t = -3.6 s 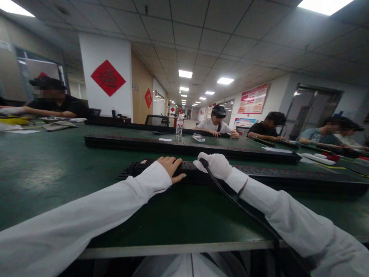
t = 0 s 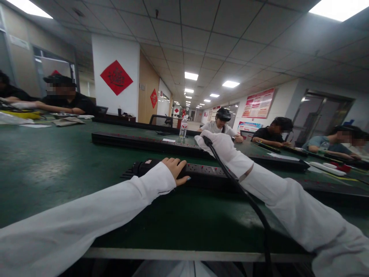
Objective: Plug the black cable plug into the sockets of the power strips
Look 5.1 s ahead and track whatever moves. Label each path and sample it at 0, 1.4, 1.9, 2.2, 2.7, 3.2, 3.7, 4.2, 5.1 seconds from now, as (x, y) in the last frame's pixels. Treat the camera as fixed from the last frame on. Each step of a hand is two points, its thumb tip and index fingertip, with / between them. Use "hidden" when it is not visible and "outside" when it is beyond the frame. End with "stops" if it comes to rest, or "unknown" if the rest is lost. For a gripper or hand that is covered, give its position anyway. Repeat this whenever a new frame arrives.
black cable plug: (208, 142) (194, 165) stops
right hand: (197, 140)/(202, 141) (186, 164)/(193, 162) stops

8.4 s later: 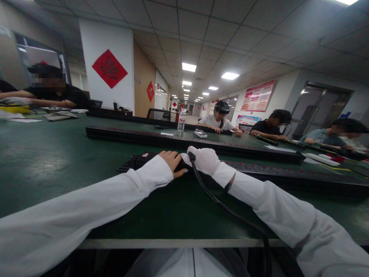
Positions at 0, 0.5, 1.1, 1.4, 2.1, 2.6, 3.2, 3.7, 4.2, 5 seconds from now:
black cable plug: (191, 157) (191, 157) (191, 157) (191, 157) (191, 156) (192, 156) (192, 156) (193, 156) (193, 156) (204, 164)
right hand: (183, 156)/(191, 154) (183, 156)/(191, 154) (184, 156)/(192, 154) (183, 155)/(192, 154) (183, 159)/(191, 154) (184, 160)/(190, 154) (185, 159)/(190, 152) (185, 158)/(191, 152) (185, 157)/(190, 153) (192, 165)/(192, 164)

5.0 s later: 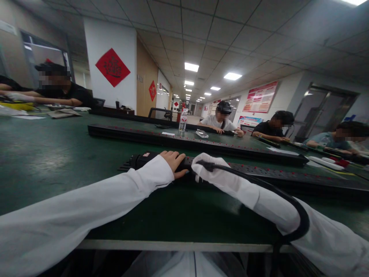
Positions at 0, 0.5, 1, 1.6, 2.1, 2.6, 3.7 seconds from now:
black cable plug: (206, 165) (162, 196) (162, 196) (162, 196) (162, 196) (162, 196) hidden
long black power strip: (261, 174) (263, 175) (250, 176) (232, 172) (192, 160) (198, 160) (198, 119)
left hand: (187, 170)/(184, 156) (186, 170)/(185, 156) (183, 171)/(182, 155) (165, 164)/(165, 153) (125, 139)/(127, 145) (131, 153)/(135, 143) (152, 116)/(155, 106)
right hand: (193, 166)/(194, 165) (244, 189)/(238, 174) (282, 189)/(270, 169) (258, 185)/(257, 167) (212, 172)/(214, 158) (264, 175)/(253, 163) (243, 131)/(244, 122)

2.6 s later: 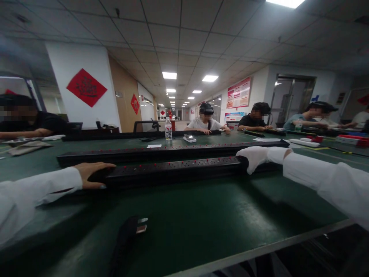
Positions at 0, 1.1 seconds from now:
long black power strip: (184, 168) (179, 126)
left hand: (108, 178)/(114, 165) (130, 131)/(132, 121)
right hand: (250, 169)/(239, 159) (225, 129)/(224, 120)

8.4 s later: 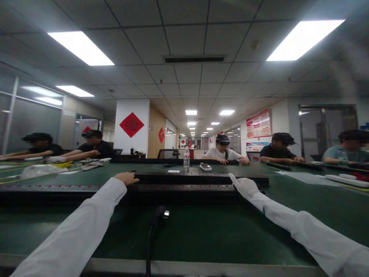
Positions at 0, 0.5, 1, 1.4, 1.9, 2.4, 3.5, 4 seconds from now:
black cable plug: (161, 212) (161, 212) (161, 212) (161, 212) (161, 212) (161, 212) (158, 221) (199, 183)
long black power strip: (135, 195) (128, 197) (129, 195) (130, 193) (128, 190) (126, 194) (112, 195) (117, 195)
right hand: (231, 178)/(234, 182) (209, 180)/(218, 192) (220, 183)/(228, 192) (223, 183)/(233, 193) (222, 180)/(231, 191) (225, 180)/(232, 189) (155, 233)/(149, 215) (194, 186)/(196, 181)

